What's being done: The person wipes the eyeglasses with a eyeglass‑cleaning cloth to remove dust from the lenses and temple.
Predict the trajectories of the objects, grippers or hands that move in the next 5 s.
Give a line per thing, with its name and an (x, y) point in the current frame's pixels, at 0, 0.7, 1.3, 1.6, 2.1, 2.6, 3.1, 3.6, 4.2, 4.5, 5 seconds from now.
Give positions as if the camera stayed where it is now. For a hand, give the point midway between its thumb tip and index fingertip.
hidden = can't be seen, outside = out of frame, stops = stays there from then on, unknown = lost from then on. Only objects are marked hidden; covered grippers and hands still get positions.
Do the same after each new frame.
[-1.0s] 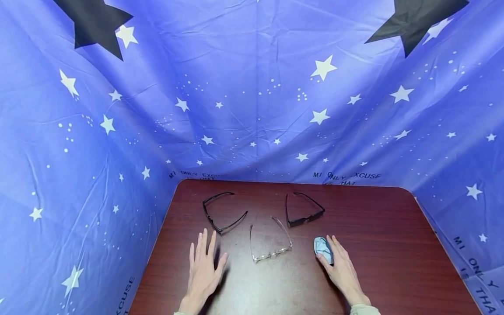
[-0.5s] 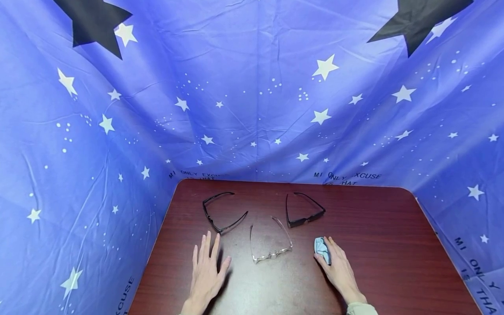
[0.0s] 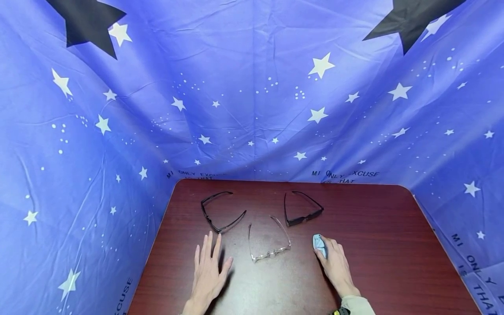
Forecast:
light blue cleaning cloth: (320, 244) (319, 242) (321, 240) (322, 239) (324, 239) (324, 237) (326, 240) (333, 241) (335, 245) stops
left hand: (232, 248) (234, 250) (237, 251) (237, 252) (238, 253) (244, 253) (258, 243) (276, 231) (294, 222) (298, 220) (303, 222)
right hand: (326, 244) (328, 243) (330, 241) (331, 240) (333, 239) (335, 238) (337, 241) (344, 244) (346, 247) stops

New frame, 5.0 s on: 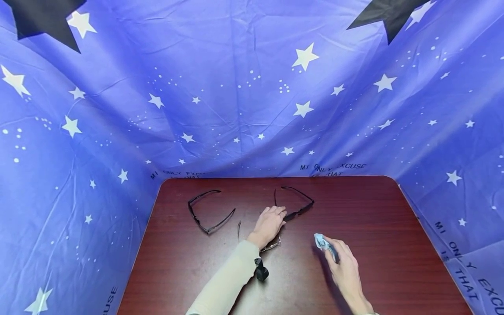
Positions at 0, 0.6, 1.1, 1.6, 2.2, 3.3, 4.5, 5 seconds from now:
light blue cleaning cloth: (322, 242) (320, 243) (316, 243) (314, 242) (309, 243) (294, 239) (279, 246) (285, 239)
black sunglasses: (296, 210) (296, 210) (299, 209) (295, 215) (290, 222) (289, 226) stops
left hand: (292, 218) (290, 218) (291, 218) (285, 224) (280, 235) (279, 244) stops
right hand: (333, 245) (330, 246) (327, 246) (325, 245) (319, 245) (303, 241) (287, 246) (293, 240)

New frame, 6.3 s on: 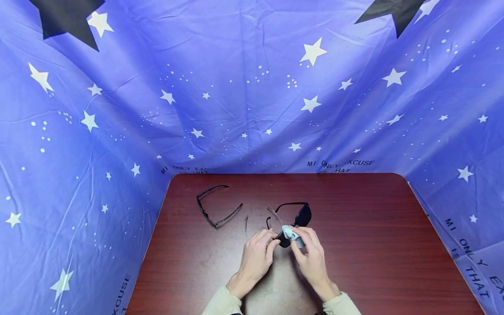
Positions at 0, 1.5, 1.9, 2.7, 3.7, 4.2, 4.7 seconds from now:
light blue cleaning cloth: (291, 234) (293, 234) (285, 241) (308, 222) (301, 227) (313, 220) (302, 228)
right hand: (299, 234) (299, 235) (293, 242) (317, 225) (309, 227) (320, 221) (310, 227)

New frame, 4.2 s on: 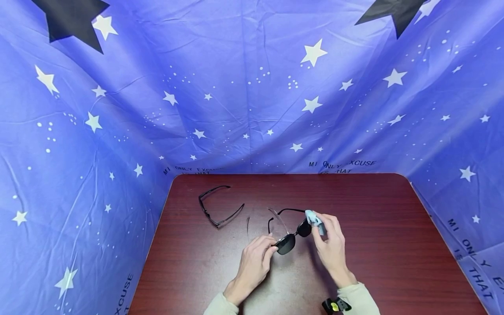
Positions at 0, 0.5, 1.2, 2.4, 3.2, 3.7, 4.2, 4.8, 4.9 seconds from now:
light blue cleaning cloth: (314, 220) (303, 228) (303, 229) (300, 232) (317, 219) (298, 229) (290, 245) stops
left hand: (285, 248) (283, 247) (284, 247) (283, 248) (283, 250) (289, 257) stops
right hand: (321, 221) (311, 227) (312, 229) (309, 232) (325, 220) (303, 228) (297, 247) (293, 248) (292, 249)

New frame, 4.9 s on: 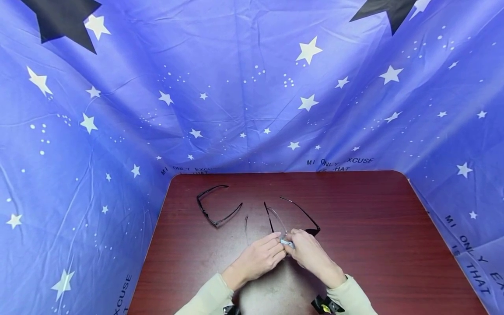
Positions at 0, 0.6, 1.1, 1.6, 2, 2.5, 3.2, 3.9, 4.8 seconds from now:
light blue cleaning cloth: (287, 242) (286, 242) (287, 239) (284, 241) (284, 242) (285, 241) (299, 230) stops
right hand: (290, 248) (290, 246) (295, 244) (290, 246) (289, 247) (293, 247) (306, 231) (306, 239) (306, 239)

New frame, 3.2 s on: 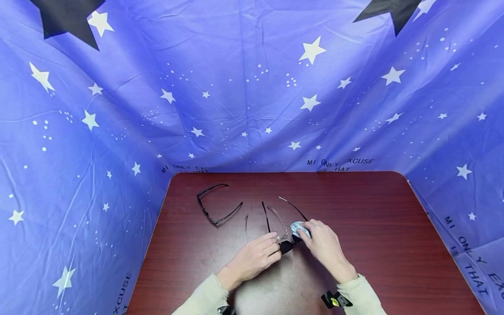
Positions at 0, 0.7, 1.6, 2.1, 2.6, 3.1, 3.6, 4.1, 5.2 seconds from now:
black sunglasses: (294, 239) (294, 240) (295, 240) (295, 240) (296, 241) (295, 241) (297, 242) (296, 241) (286, 217)
left hand: (284, 258) (286, 261) (285, 259) (286, 259) (287, 259) (287, 259) (287, 259) (289, 259) (274, 235)
right hand: (306, 231) (306, 238) (307, 238) (310, 237) (311, 238) (308, 240) (313, 240) (312, 229) (311, 231)

